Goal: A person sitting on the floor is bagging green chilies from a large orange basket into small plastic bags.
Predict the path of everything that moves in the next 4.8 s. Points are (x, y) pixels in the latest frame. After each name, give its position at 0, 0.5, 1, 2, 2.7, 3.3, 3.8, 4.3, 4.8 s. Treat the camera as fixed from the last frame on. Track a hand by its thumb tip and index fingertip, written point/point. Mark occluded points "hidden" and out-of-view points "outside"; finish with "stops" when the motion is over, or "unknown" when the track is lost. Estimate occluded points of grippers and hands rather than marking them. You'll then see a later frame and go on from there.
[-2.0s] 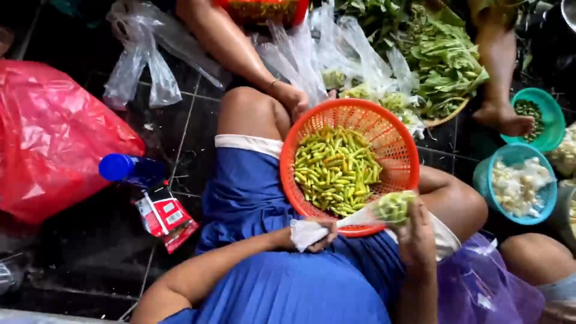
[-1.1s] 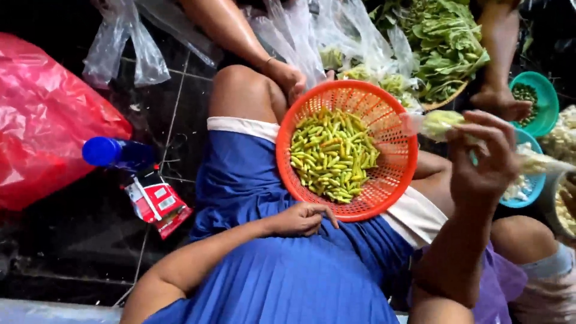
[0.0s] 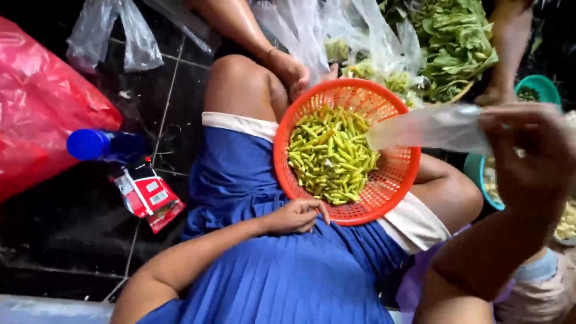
small clear plastic chili bag: (428, 129) (411, 13) (371, 23) (371, 23) (371, 23) hidden hidden hidden hidden
small clear plastic chili bag: hidden hidden hidden (433, 52) (317, 197) (331, 207) (300, 186) (317, 193) (347, 191)
left hand: (316, 217)/(325, 223) (319, 198)/(325, 206) (315, 192)/(320, 199) (314, 192)/(325, 189) (311, 202)/(322, 191) (314, 209)/(315, 214) (319, 210)/(314, 217) (314, 214)/(319, 217) (316, 215)/(314, 220)
right hand: (485, 126)/(497, 119) (537, 94)/(530, 12) (407, 46)/(410, 45) (448, 71)/(455, 67) (329, 206)/(329, 200) (403, 213)/(402, 210) (328, 190)/(324, 191) (340, 183)/(331, 179) (384, 176)/(377, 162)

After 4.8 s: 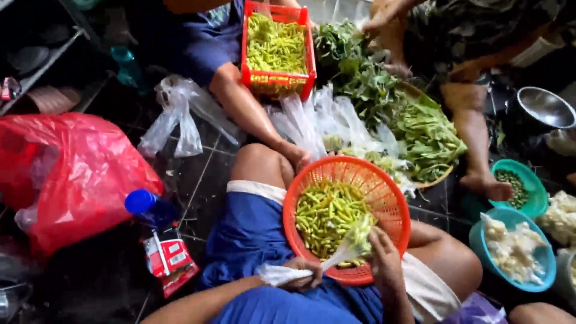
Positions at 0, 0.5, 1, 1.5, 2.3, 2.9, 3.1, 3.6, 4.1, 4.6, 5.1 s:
small clear plastic chili bag: (342, 252) (389, 238) (390, 210) (399, 193) (397, 148) (349, 109) stops
small clear plastic chili bag: hidden hidden hidden hidden hidden hidden hidden hidden (346, 167) (372, 166) (312, 259)
left hand: (314, 277)/(314, 285) (306, 287)/(320, 288) (315, 288)/(319, 294) (313, 279)/(316, 285) (311, 282)/(313, 287) (304, 273)/(306, 276) (305, 271)/(306, 273) (303, 272)/(305, 273) (303, 275)/(303, 276) (307, 269)/(310, 265) (309, 265)/(312, 254)
right hand: (373, 238)/(367, 227) (422, 237)/(426, 218) (422, 211)/(423, 207) (434, 180)/(441, 177) (464, 141)/(468, 124) (367, 140)/(367, 136) (380, 162)/(379, 161) (354, 157)/(361, 144) (352, 159)/(351, 157) (390, 175)/(391, 172) unknown

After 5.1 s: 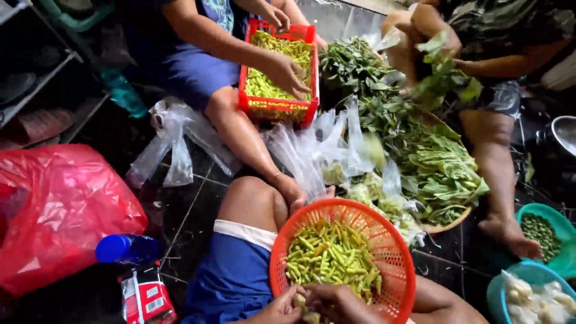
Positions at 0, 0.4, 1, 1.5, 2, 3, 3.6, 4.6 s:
small clear plastic chili bag: (306, 306) (296, 295) (301, 297) (313, 304) (307, 283) (345, 305) (417, 291) (396, 252)
left hand: (302, 314)/(306, 300) (303, 315)/(308, 303) (305, 305)/(298, 322) outside outside outside outside outside

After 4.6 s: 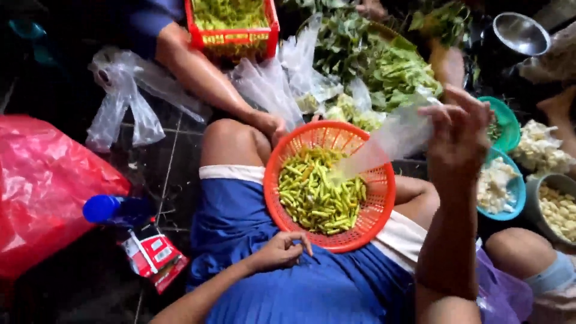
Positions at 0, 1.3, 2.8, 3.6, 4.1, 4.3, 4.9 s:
small clear plastic chili bag: hidden (373, 142) (289, 233) (290, 234) (316, 228) (341, 216) (377, 171)
left hand: (300, 252)/(308, 254) (296, 243)/(299, 246) (293, 245)/(294, 244) (295, 252)/(296, 259) (302, 258)/(306, 263) (303, 250)/(308, 262) (305, 260)/(313, 260)
right hand: (438, 114)/(447, 96) (382, 134)/(384, 139) (310, 213)/(307, 210) (301, 228)/(298, 231) (343, 212)/(334, 205) (379, 198)/(366, 192) (410, 164)/(407, 159)

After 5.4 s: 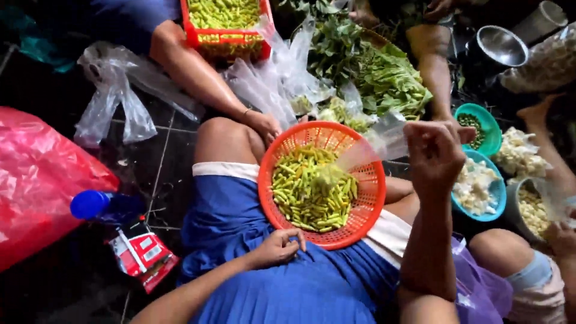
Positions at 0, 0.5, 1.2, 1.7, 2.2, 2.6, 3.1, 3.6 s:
small clear plastic chili bag: (364, 151) (342, 95) (260, 98) hidden hidden hidden hidden hidden
small clear plastic chili bag: hidden hidden hidden hidden hidden hidden (348, 104) (299, 219)
left hand: (298, 248)/(302, 251) (301, 243)/(302, 247) (293, 239)/(294, 241) (290, 239)/(291, 241) (290, 236)/(291, 239) (289, 235)/(291, 237) (287, 233)/(291, 234) (284, 231)/(286, 230)
right hand: (407, 131)/(411, 130) (402, 93)/(404, 73) (342, 122)/(337, 118) (323, 135)/(323, 119) (318, 124)/(314, 110) (315, 125)/(312, 122) (372, 108)/(366, 100) (323, 200)/(316, 201)

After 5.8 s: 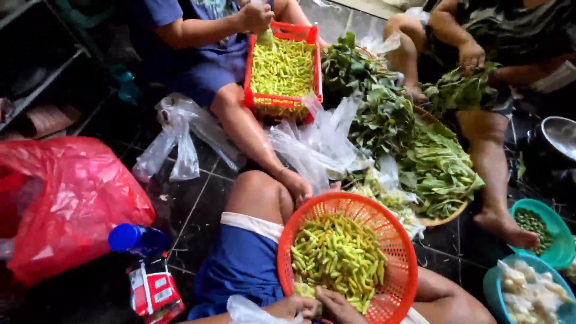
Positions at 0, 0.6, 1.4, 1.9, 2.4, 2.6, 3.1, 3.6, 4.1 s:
small clear plastic chili bag: (292, 300) (326, 291) (398, 284) (394, 250) (401, 249) (393, 249) (405, 241) (387, 143) (352, 164)
left hand: (308, 323)/(303, 318) outside/(308, 321) outside outside outside/(309, 323) outside/(310, 323) outside outside outside/(297, 321)
right hand: (315, 291)/(305, 286) (357, 290)/(347, 272) (458, 284)/(450, 270) (425, 263)/(424, 255) (455, 258)/(456, 249) (459, 259)/(455, 250) (478, 236)/(477, 228) (425, 179)/(429, 170) (413, 202)/(416, 195)

